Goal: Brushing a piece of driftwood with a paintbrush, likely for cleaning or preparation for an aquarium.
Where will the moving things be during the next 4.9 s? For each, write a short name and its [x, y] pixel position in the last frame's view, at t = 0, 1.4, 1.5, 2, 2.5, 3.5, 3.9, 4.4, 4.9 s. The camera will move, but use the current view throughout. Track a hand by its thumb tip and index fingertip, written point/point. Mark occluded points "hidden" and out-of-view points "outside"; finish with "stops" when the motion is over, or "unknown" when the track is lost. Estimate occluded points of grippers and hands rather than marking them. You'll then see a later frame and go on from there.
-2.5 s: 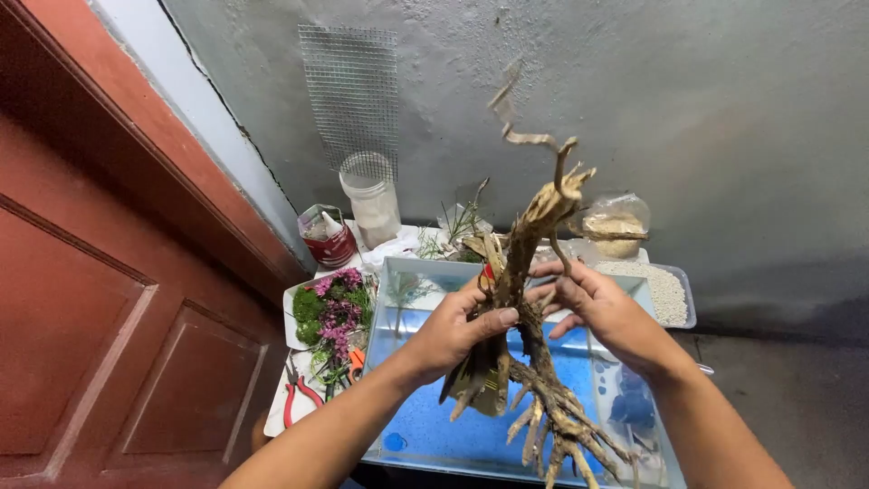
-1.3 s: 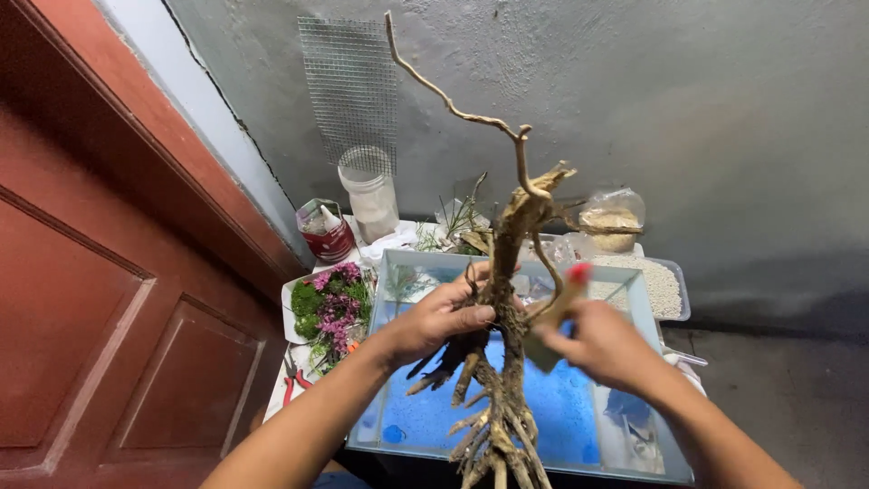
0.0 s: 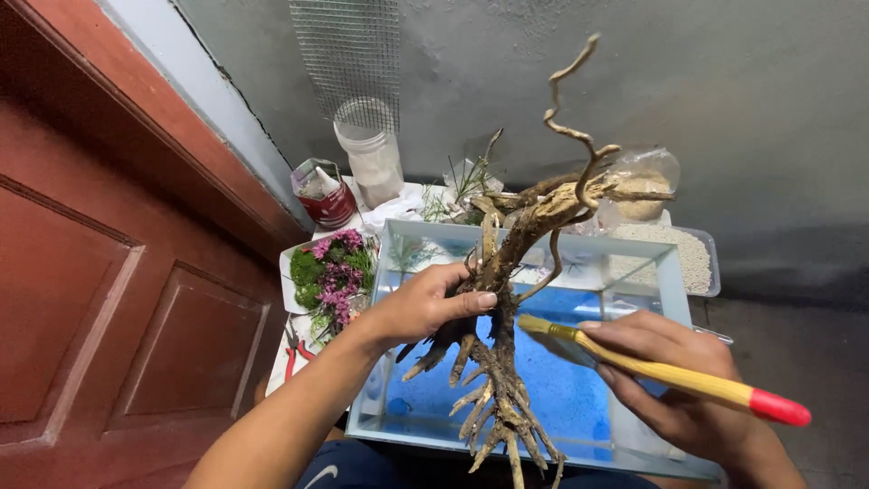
wooden paintbrush with red tip: [645, 368] [631, 357] [634, 342] [615, 344] [659, 326] [671, 334] [662, 355] [619, 389] [618, 398]
left hand: [491, 296]/[499, 294] [492, 297]/[505, 268] [493, 300]/[504, 272] [490, 293]/[504, 263] [487, 292]/[502, 255] [471, 289]/[492, 282] [484, 299]/[503, 253] [485, 291]/[497, 252] [485, 289]/[498, 252]
right hand: [601, 371]/[584, 333] [588, 375]/[568, 329] [588, 359]/[570, 310] [573, 360]/[556, 317] [618, 336]/[615, 287] [634, 352]/[623, 304] [625, 369]/[602, 336] [597, 389]/[569, 365] [601, 401]/[568, 378]

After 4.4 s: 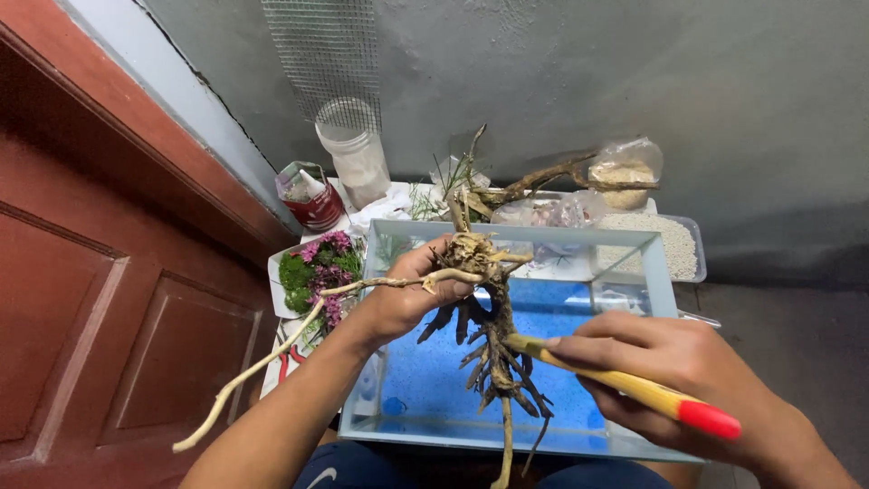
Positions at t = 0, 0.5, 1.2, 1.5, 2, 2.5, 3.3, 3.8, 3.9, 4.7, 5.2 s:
branching driftwood with roots: [494, 283] [490, 281] [496, 287] [493, 284] [494, 281] [483, 273] [456, 251] stops
wooden paintbrush with red tip: [604, 376] [604, 386] [561, 384] [578, 369] [565, 365] [625, 356] [592, 373] [609, 349] [609, 346] [605, 353] [531, 317]
left hand: [471, 286]/[482, 247] [470, 285]/[482, 247] [474, 291]/[479, 244] [471, 290]/[482, 248] [471, 295]/[483, 251] [469, 290]/[476, 247] [465, 267]/[453, 257] [464, 266]/[438, 239] [463, 265]/[445, 245] [463, 267]/[450, 256] [466, 267]/[430, 235]
right hand: [583, 378]/[554, 356] [588, 390]/[555, 368] [555, 402]/[515, 375] [560, 377]/[531, 359] [559, 381]/[531, 361] [592, 380]/[551, 336] [583, 391]/[555, 365] [591, 376]/[559, 351] [587, 375]/[550, 339] [595, 383]/[564, 359] [511, 336]/[503, 319]

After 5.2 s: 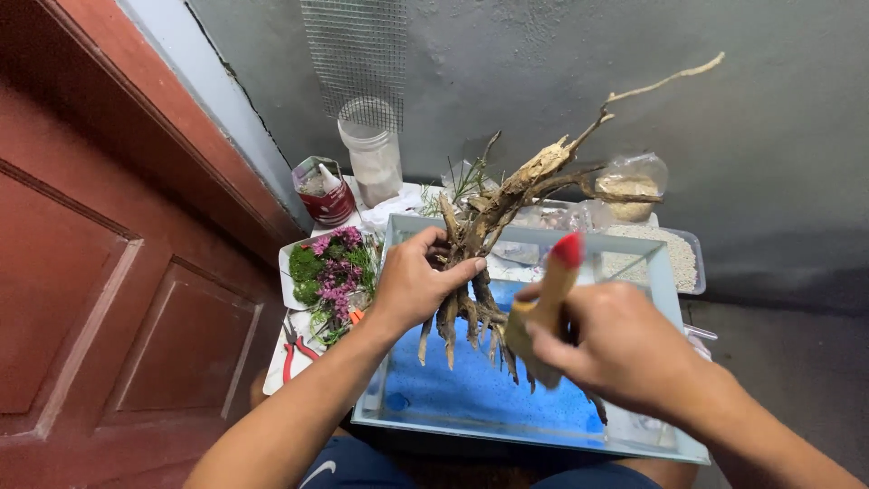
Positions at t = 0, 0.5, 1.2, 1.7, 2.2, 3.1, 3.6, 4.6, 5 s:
branching driftwood with roots: [471, 249] [470, 254] [473, 250] [470, 251] [484, 258] [487, 263] stops
wooden paintbrush with red tip: [546, 312] [533, 306] [543, 300] [550, 311] [534, 314] [634, 286] [627, 285] [645, 292] [653, 289]
left hand: [483, 263]/[447, 232] [485, 271]/[451, 259] [485, 267]/[454, 258] [481, 267]/[456, 254] [493, 279]/[464, 272] [486, 277]/[494, 248] [487, 280]/[497, 252] [487, 274]/[488, 228] [485, 264]/[478, 225]
right hand: [526, 329]/[518, 314] [518, 324]/[509, 305] [524, 311]/[513, 285] [533, 322]/[520, 307] [525, 338]/[502, 313] [601, 300]/[592, 262] [590, 297]/[577, 259] [620, 299]/[605, 267] [625, 296]/[610, 265]

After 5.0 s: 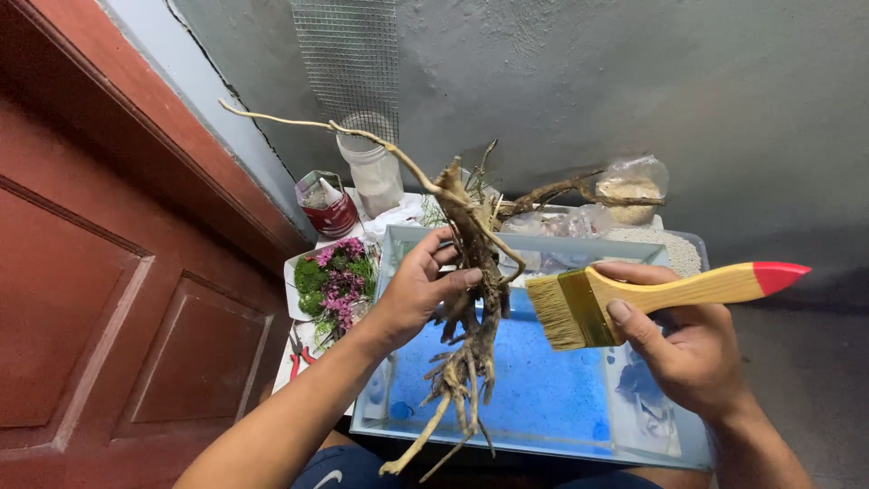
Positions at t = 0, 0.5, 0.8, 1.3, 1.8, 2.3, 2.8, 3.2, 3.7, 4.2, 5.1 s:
branching driftwood with roots: [486, 274] [514, 276] [508, 275] [538, 255] [547, 259] [517, 262] [504, 264] [507, 270] [517, 293] [526, 294] [531, 296]
wooden paintbrush with red tip: [645, 296] [675, 295] [658, 304] [735, 297] [694, 330] [721, 305] [624, 301] [677, 294] [628, 269] [625, 250] [643, 207]
left hand: [479, 274]/[473, 234] [503, 269]/[511, 247] [491, 267]/[503, 235] [529, 258]/[539, 224] [534, 262]/[547, 232] [508, 270]/[526, 253] [503, 278]/[523, 257] [505, 282]/[521, 262] [516, 304]/[532, 277] [522, 317]/[538, 291] [526, 326]/[550, 295]
right hand: [617, 303]/[602, 272] [643, 296]/[629, 266] [619, 317]/[608, 277] [704, 294]/[694, 258] [643, 332]/[629, 285] [688, 301]/[681, 261] [584, 314]/[571, 265] [626, 297]/[618, 253] [574, 276]/[568, 232] [569, 262]/[562, 201] [579, 225]/[570, 169]

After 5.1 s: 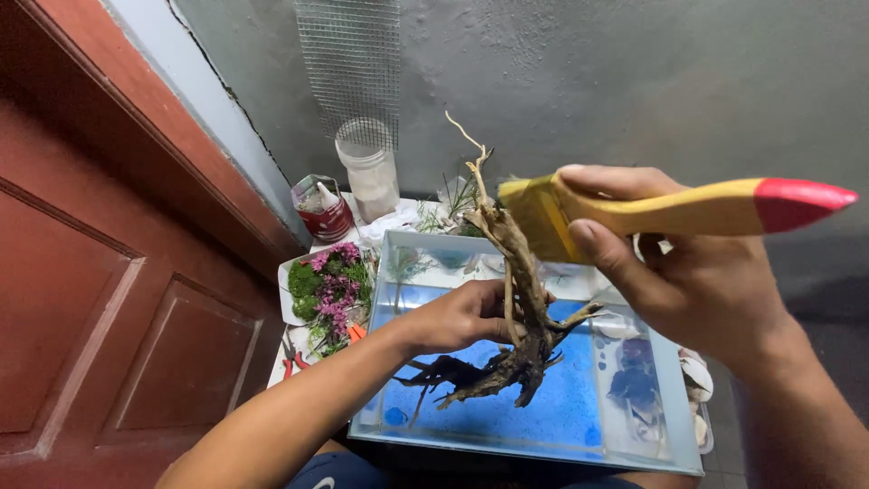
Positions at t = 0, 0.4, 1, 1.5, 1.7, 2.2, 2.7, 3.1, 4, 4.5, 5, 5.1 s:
branching driftwood with roots: [530, 302] [529, 319] [530, 308] [529, 306] [528, 305] [531, 310] [531, 345] [532, 300] [527, 291] [527, 289] [523, 294] [523, 295]
wooden paintbrush with red tip: [645, 216] [633, 224] [673, 226] [722, 222] [699, 252] [610, 231] [615, 261] [629, 357] [648, 393] [716, 401] [701, 355] [689, 360]
left hand: [526, 330]/[548, 301] [523, 336]/[548, 308] [525, 330]/[546, 292] [522, 331]/[546, 292] [524, 326]/[547, 294] [526, 332]/[549, 302] [528, 327]/[544, 304] [530, 321]/[543, 299] [524, 304]/[543, 267] [523, 304]/[541, 265] [512, 309]/[534, 264] [510, 309]/[533, 268]
right hand: [583, 233]/[574, 179] [612, 221]/[592, 200] [622, 230]/[615, 189] [692, 214]/[679, 175] [654, 264]/[667, 195] [578, 259]/[545, 209] [591, 281]/[557, 250] [600, 378]/[561, 335] [604, 386]/[593, 344] [679, 385]/[676, 351] [673, 349]/[672, 311] [656, 351]/[641, 320]

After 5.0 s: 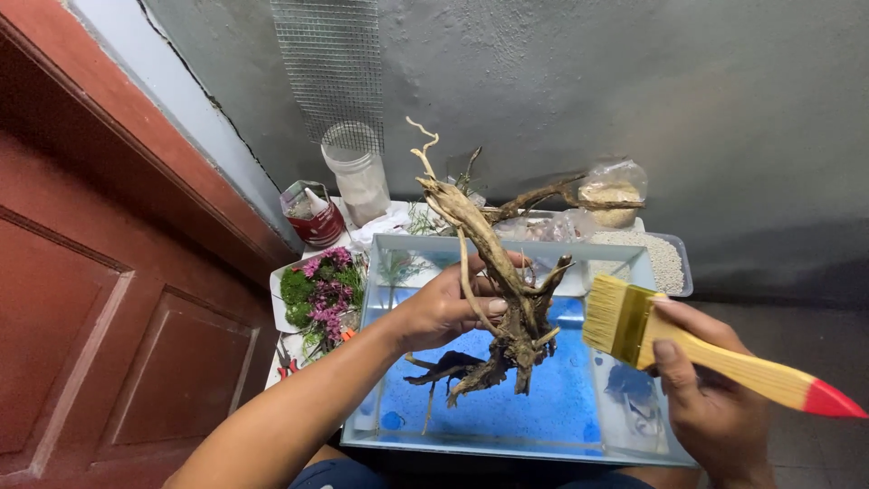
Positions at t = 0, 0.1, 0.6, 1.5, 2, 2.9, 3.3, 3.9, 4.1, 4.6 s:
branching driftwood with roots: [513, 292] [513, 294] [525, 298] [534, 297] [553, 292] [490, 294] [475, 298] stops
wooden paintbrush with red tip: [693, 348] [681, 353] [607, 345] [587, 364] [611, 358] [638, 367] [659, 318] [619, 328] [674, 325] [664, 384]
left hand: [502, 308]/[523, 262] [500, 308]/[523, 266] [511, 315]/[546, 277] [523, 304]/[562, 271] [546, 293]/[576, 272] [495, 281]/[494, 270] [477, 295]/[484, 271] [473, 282]/[478, 264] [472, 282]/[476, 266] [470, 274]/[474, 262]
right hand: [664, 343]/[662, 304] [647, 345]/[631, 315] [584, 353]/[558, 334] [568, 375]/[595, 385] [567, 378]/[552, 347] [608, 365]/[588, 326] [651, 295]/[601, 291] [595, 318]/[569, 314] [663, 299]/[630, 303] [640, 369]/[610, 352]

